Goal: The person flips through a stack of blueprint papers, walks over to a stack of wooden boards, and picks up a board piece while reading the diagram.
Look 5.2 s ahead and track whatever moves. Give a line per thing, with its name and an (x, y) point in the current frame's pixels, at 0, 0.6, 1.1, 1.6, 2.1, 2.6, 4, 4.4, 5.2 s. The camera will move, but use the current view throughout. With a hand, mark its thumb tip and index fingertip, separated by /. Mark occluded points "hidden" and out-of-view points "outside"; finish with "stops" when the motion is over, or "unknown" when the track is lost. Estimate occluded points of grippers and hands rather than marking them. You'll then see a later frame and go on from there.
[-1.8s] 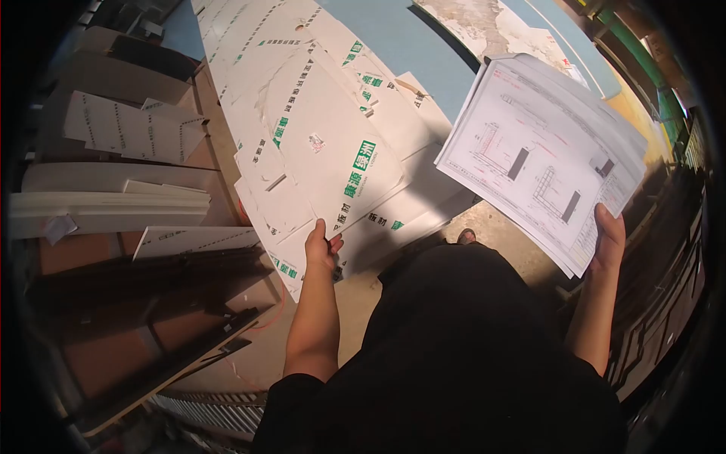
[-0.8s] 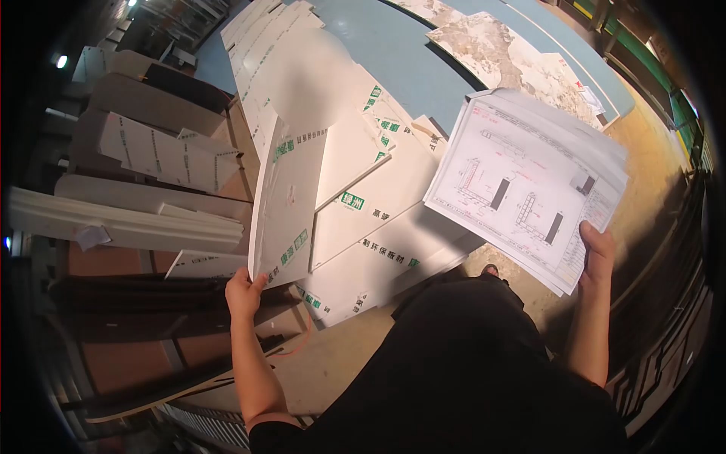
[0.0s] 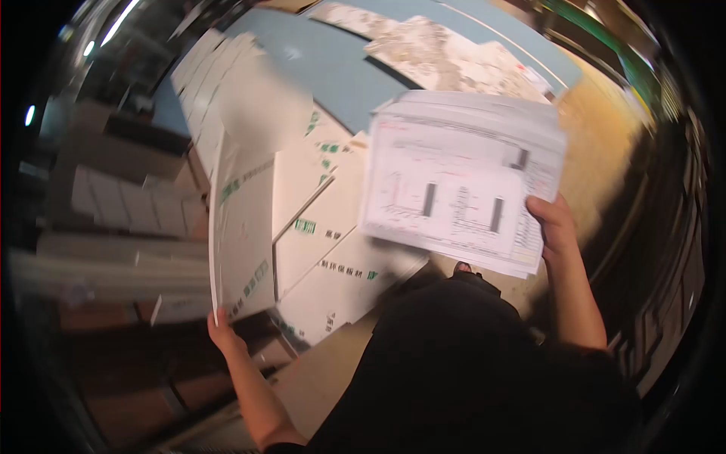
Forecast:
stack of blueprint papers: (463, 184) (462, 185) (443, 181) (417, 188) (423, 190) (418, 189) stops
right hand: (533, 199)/(521, 176) (528, 208)/(520, 185) (510, 205)/(503, 176) (504, 197)/(490, 171) stops

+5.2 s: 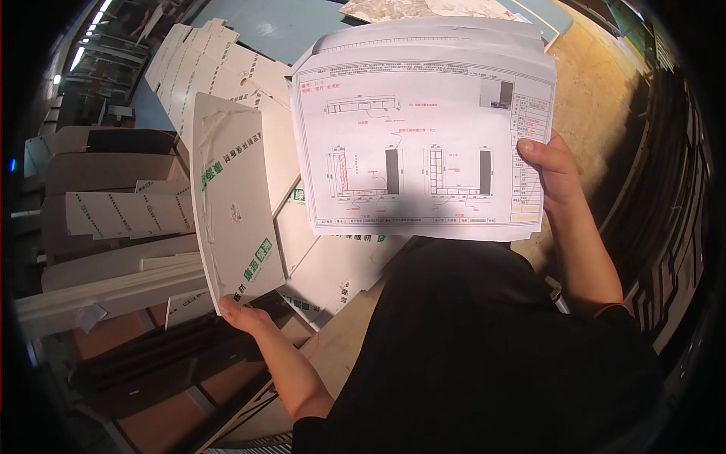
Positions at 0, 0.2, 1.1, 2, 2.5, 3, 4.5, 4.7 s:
stack of blueprint papers: (422, 137) (423, 138) (402, 130) (368, 146) (362, 151) (352, 161) (313, 178) (307, 183)
white board piece with green logos: (236, 199) (235, 199) (251, 221) stops
left hand: (221, 299)/(221, 292) (226, 296)/(222, 290) (225, 300)/(240, 294) stops
right hand: (523, 142)/(501, 116) (523, 146)/(501, 115) (457, 138)/(457, 98) (389, 142)/(402, 114) (383, 148)/(395, 114) (368, 157)/(382, 123) (308, 180)/(338, 136) (297, 187)/(327, 138)

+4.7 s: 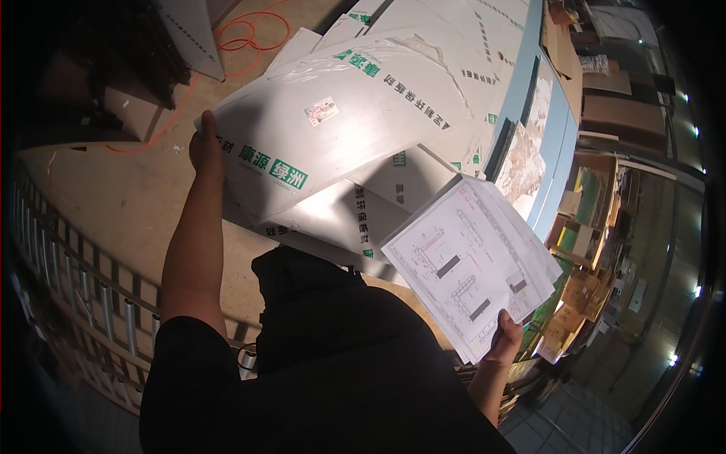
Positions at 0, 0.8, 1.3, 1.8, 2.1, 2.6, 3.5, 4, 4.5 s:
white board piece with green logos: (331, 119) (347, 127) (347, 127) (345, 123) (339, 122) (341, 119) (354, 117) (337, 111) (351, 100)
left hand: (208, 111)/(214, 126) (219, 116)/(230, 118) (219, 116)/(226, 121) (220, 116)/(232, 114) (220, 111)/(228, 118) (221, 111)/(229, 120) (232, 108)/(224, 110) (285, 88)/(277, 84) (291, 79)/(271, 63)
right hand: (507, 317)/(508, 291) (510, 312)/(507, 290) (508, 313)/(506, 292) (509, 315)/(509, 292) (501, 321)/(505, 299) (503, 322)/(507, 298) (508, 321)/(506, 299) (502, 325)/(499, 306) (489, 328)/(486, 312)

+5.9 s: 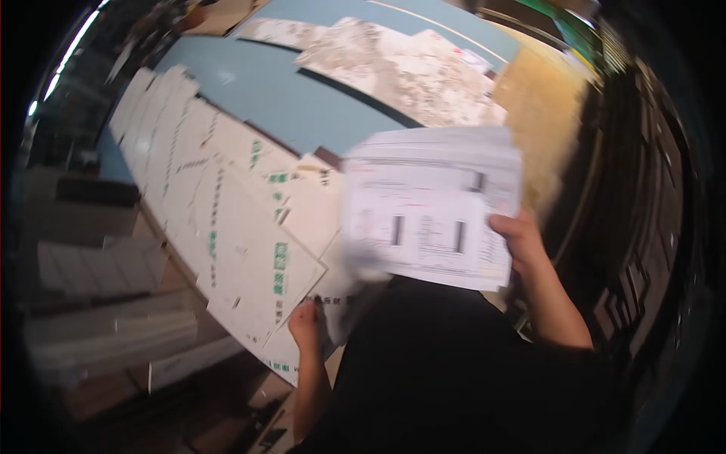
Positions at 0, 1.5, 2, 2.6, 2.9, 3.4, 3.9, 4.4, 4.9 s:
stack of blueprint papers: (431, 210) (367, 193) (404, 243) (623, 258) (645, 263) (634, 257) stops
black and yellow tape measure: hidden hidden hidden hidden (640, 328) (531, 390) (401, 416) (309, 412) (299, 383)
left hand: (307, 301)/(312, 312) (289, 270)/(309, 247) (326, 280)/(337, 255) (438, 290)/(433, 290) (481, 293)/(472, 292) (505, 332)/(497, 327) (440, 419)/(440, 411) outside outside
right hand: (492, 218)/(482, 197) (437, 204)/(428, 178) (453, 292)/(456, 257) (630, 317)/(637, 305) (643, 311)/(641, 314) (452, 362)/(453, 364) (383, 416)/(376, 414) (323, 420)/(319, 409) (302, 396)/(306, 388)

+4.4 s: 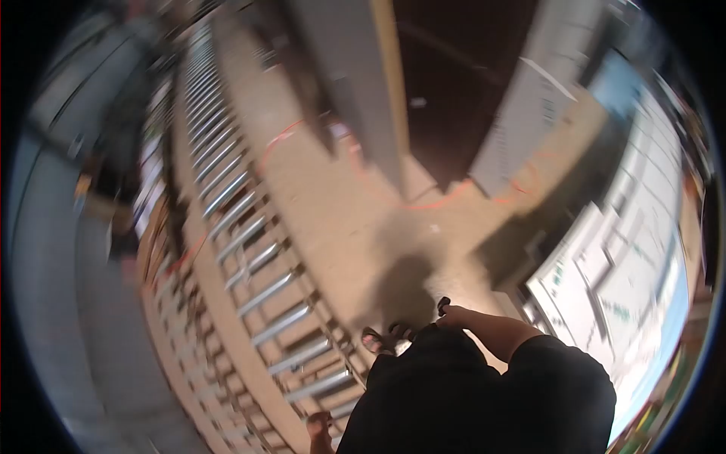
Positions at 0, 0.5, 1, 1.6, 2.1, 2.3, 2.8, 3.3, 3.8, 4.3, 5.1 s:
white board piece with green logos: (624, 289) (624, 289) (624, 289) (625, 276) (617, 257) (628, 297) (634, 394) outside outside outside outside
black and yellow tape measure: (444, 304) (505, 324) (495, 395) (510, 449) outside outside outside outside outside outside outside
left hand: (327, 412)/(329, 413) (327, 286)/(328, 289) (415, 245)/(413, 247) (606, 288)/(601, 291) (631, 303)/(621, 303) (643, 367)/(636, 366) unknown
right hand: (437, 326)/(442, 315) (488, 321)/(490, 324) (488, 384)/(487, 384) (513, 438)/(511, 439) outside outside outside outside outside outside outside

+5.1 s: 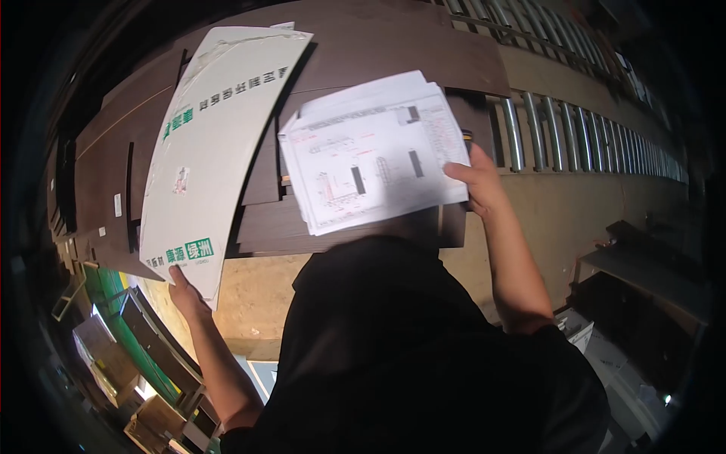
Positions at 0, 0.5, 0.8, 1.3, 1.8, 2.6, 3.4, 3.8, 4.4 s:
stack of blueprint papers: (374, 153) (312, 169) (236, 217) (243, 224) (249, 218) (254, 215) stops
white board piece with green logos: (206, 153) (212, 163) (184, 153) (173, 149) stops
black and yellow tape measure: (467, 138) (400, 134) (325, 135) (375, 136) (389, 144) stops
left hand: (173, 268)/(180, 262) (172, 264)/(177, 257) (165, 272)/(158, 272) (185, 305)/(182, 265) (183, 287)/(180, 246) (187, 279)/(182, 242) unknown
right hand: (449, 168)/(452, 145) (434, 165)/(434, 109) (314, 198)/(308, 147) (352, 209)/(345, 143) (373, 206)/(363, 149) (370, 203)/(366, 149) unknown

